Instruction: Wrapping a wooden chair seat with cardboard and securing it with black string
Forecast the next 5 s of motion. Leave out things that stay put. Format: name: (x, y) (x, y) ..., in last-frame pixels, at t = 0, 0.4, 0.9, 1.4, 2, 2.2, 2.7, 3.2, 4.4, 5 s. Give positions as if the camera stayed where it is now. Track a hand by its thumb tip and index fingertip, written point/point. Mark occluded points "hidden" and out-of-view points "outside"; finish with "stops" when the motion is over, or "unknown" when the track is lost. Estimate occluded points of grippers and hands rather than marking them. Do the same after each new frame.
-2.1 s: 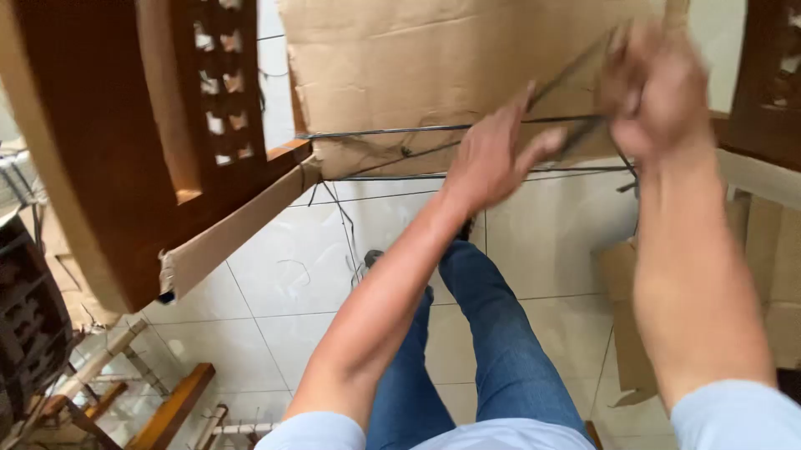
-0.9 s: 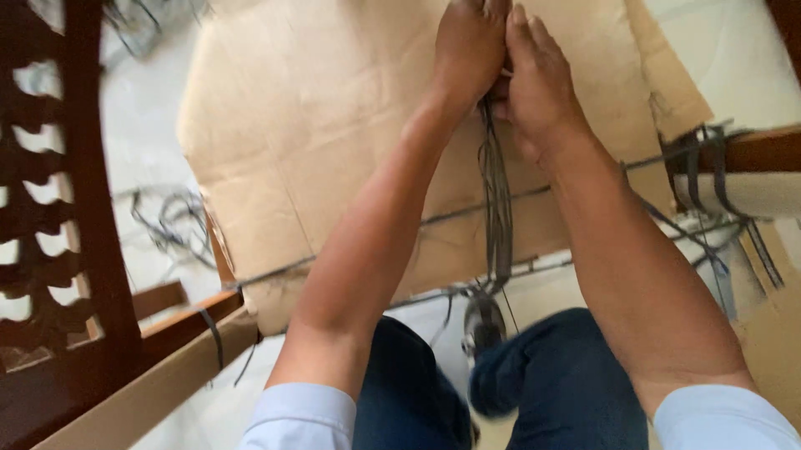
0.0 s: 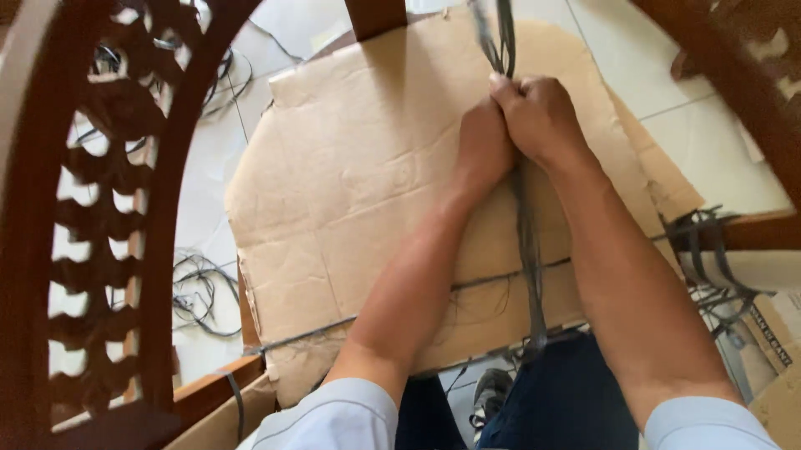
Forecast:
black plastic string: (518, 181) (498, 180) (488, 129) (473, 167) (488, 135) (468, 127) (454, 118) (443, 101) (355, 93) (394, 222)
left hand: (514, 111)/(512, 110) (500, 123)/(494, 117) (455, 89)/(448, 97) (452, 96)/(468, 112) (468, 81)/(472, 80) (426, 70)/(431, 85) (331, 71)/(328, 70) (355, 63)/(369, 34) (352, 157)/(363, 168) (482, 341)/(457, 350)
right hand: (497, 84)/(504, 117) (486, 76)/(479, 100) (476, 41)/(465, 61) (463, 25)/(445, 42) (458, 43)/(444, 44) (446, 32)/(430, 35) (417, 38)/(398, 26) (409, 38)/(397, 40) (444, 58)/(456, 2) (414, 280)/(413, 278)

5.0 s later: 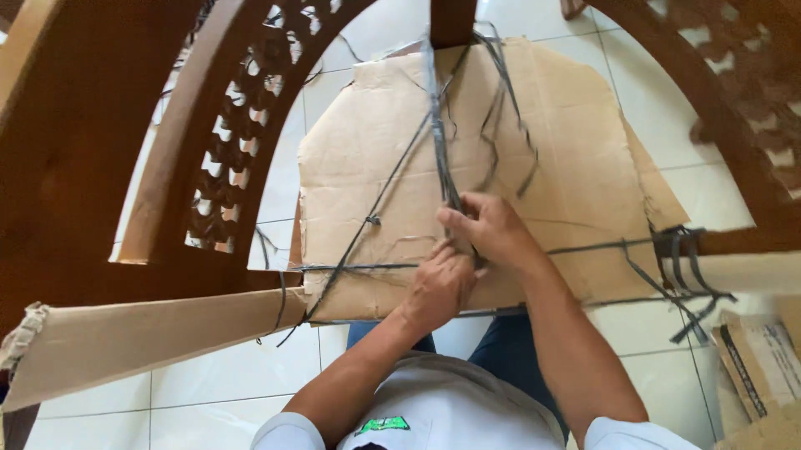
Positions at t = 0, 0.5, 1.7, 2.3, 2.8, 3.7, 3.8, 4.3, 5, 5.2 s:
black plastic string: (443, 162) (457, 240) (440, 244) (460, 252) (466, 245) (467, 245) (469, 243) (472, 242) (489, 243) (494, 240)
left hand: (491, 268)/(469, 275) (489, 307)/(490, 302) (499, 322)/(494, 313) (494, 314)/(494, 311) (510, 318)/(498, 311) (500, 316)/(498, 313) (499, 316)/(498, 312) (502, 315)/(500, 313) (520, 316)/(515, 314) (541, 316)/(529, 309)
right hand: (447, 212)/(446, 213) (684, 349)/(660, 335) (656, 408)/(650, 408) (662, 405)/(680, 403) (631, 327)/(642, 276) (703, 281)/(749, 271) (685, 269)/(732, 262) (784, 276)/outside (510, 349)/(532, 296) (548, 354)/(537, 347)

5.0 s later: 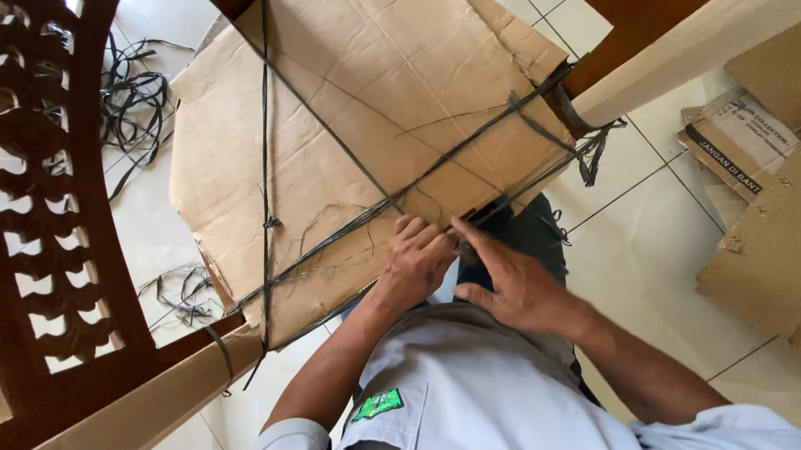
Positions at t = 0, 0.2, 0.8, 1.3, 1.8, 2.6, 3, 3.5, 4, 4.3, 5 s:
black plastic string: (388, 200) (394, 194) (453, 105) (439, 97) (435, 99) (436, 77) (446, 77) (486, 81) (435, 88) (455, 100) (414, 99)
left hand: (455, 249)/(448, 250) (468, 239)/(457, 239) (519, 175)/(515, 113) (527, 152)/(516, 100) (512, 83)/(513, 70) (533, 40)/(518, 53) (516, 43)/(514, 49) (473, 44)/(489, 53) (326, 79)/(346, 91) (284, 109)/(306, 117) (286, 120)/(303, 122)
right hand: (466, 283)/(465, 222) (505, 267)/(495, 266) (677, 177)/(668, 186) (720, 57)/(720, 69) (587, 8)/(601, 23) (507, 43)/(521, 51) (658, 63)/(651, 72) (567, 168)/(559, 172) (448, 128)/(462, 82) (373, 131)/(371, 118) (315, 134)/(302, 124)

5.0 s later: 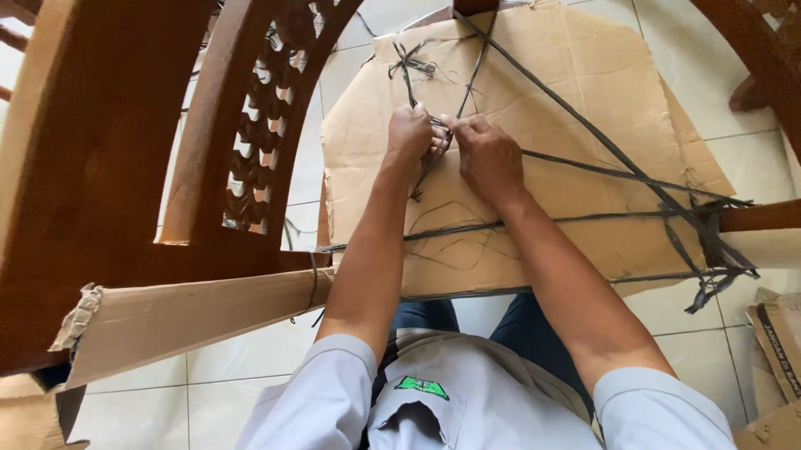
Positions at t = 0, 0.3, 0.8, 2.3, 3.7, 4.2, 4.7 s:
black plastic string: (544, 156) (541, 157) (538, 152) (589, 166) (603, 156) (595, 156) (593, 159)
left hand: (415, 107)/(426, 116) (419, 107)/(404, 112) (443, 141)/(451, 122) (505, 159)/(529, 125) (583, 151)/(587, 153) (580, 155)/(583, 155) (577, 151)/(577, 157)
right hand: (455, 141)/(448, 126) (459, 140)/(449, 133) (454, 139)/(455, 133) (662, 195)/(649, 210) (640, 165)/(645, 156) (603, 189)/(604, 169) (590, 216)/(600, 182)

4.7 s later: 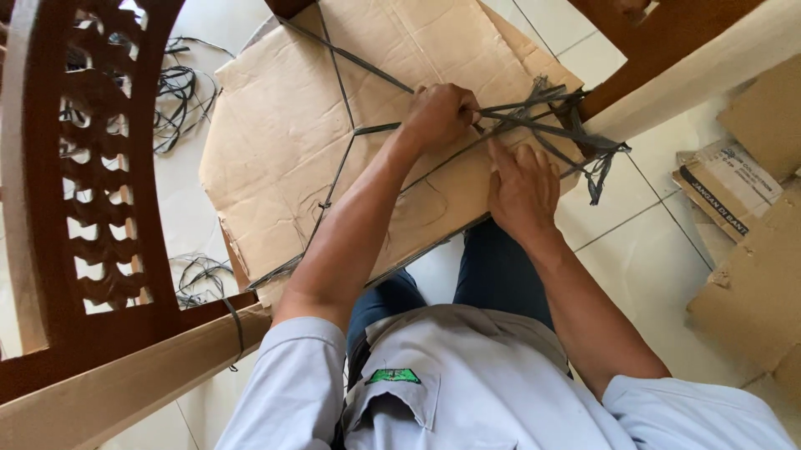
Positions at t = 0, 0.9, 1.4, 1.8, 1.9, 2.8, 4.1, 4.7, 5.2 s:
left hand: (468, 116)/(472, 121) (472, 116)/(474, 118) (477, 133)/(481, 115) (472, 124)/(471, 116) (475, 124)/(475, 121) (462, 120)/(461, 122) (486, 119)/(479, 127) (467, 127)/(473, 89) (473, 115)/(470, 118)
right hand: (497, 172)/(492, 139) (484, 138)/(490, 140) (487, 89)/(503, 96) (487, 72)/(495, 73) (513, 78)/(521, 89) (472, 135)/(476, 140) (476, 145)/(489, 125) (490, 60)/(504, 73) (504, 135)/(506, 137)

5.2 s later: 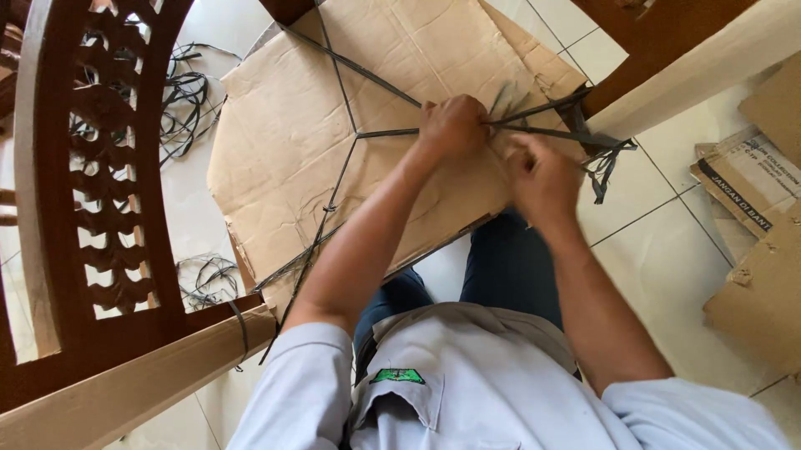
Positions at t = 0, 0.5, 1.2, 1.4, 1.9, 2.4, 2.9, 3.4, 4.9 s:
black plastic string: (491, 124) (482, 119) (493, 120) (490, 107) (454, 135) stops
left hand: (484, 125)/(481, 128) (482, 118)/(473, 135) (488, 147)/(493, 94) (503, 159)/(488, 106) (493, 160)/(490, 106) (427, 247)/(395, 187) (359, 282)/(321, 251) (372, 277)/(328, 246) (391, 259)/(351, 231)
right hand: (514, 147)/(516, 149) (466, 141)/(475, 135) (504, 83)/(518, 95) (519, 73)/(516, 57) (476, 148)/(493, 93) (550, 235)/(547, 222) (704, 118)/outside unknown

